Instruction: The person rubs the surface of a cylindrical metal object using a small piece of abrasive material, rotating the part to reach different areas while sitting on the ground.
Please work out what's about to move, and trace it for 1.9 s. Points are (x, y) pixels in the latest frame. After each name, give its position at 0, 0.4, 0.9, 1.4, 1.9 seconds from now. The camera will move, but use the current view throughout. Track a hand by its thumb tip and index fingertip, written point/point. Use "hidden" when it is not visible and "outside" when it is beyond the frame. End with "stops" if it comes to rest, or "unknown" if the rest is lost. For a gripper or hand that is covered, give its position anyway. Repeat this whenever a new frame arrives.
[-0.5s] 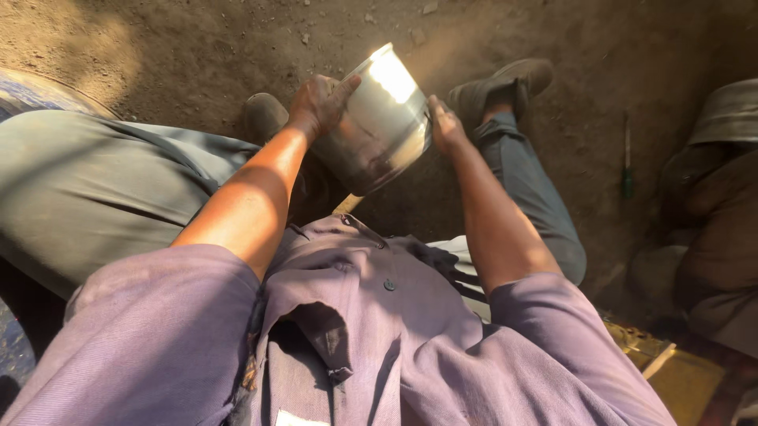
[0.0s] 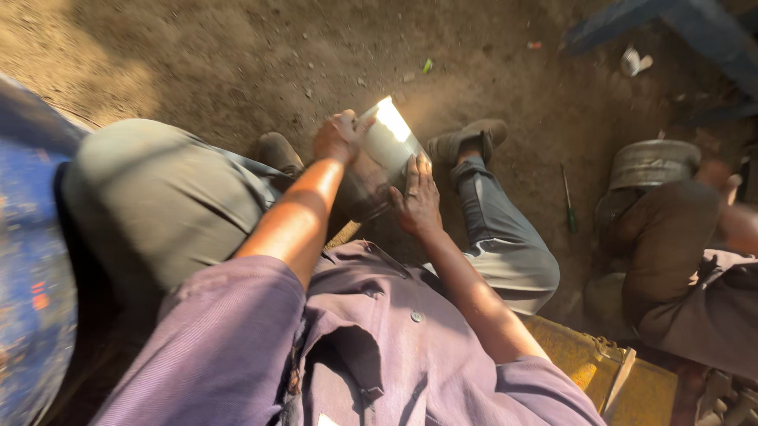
shiny cylindrical metal pot: (381, 154) (390, 129) (424, 108) (385, 133) (397, 149)
left hand: (373, 118)/(353, 126) (371, 132)/(354, 113) (346, 120)/(327, 109) (378, 108)/(361, 97) (398, 106)/(376, 107)
right hand: (391, 189)/(415, 156) (399, 182)/(417, 147) (432, 149)/(453, 120) (389, 176)/(410, 145) (395, 185)/(420, 152)

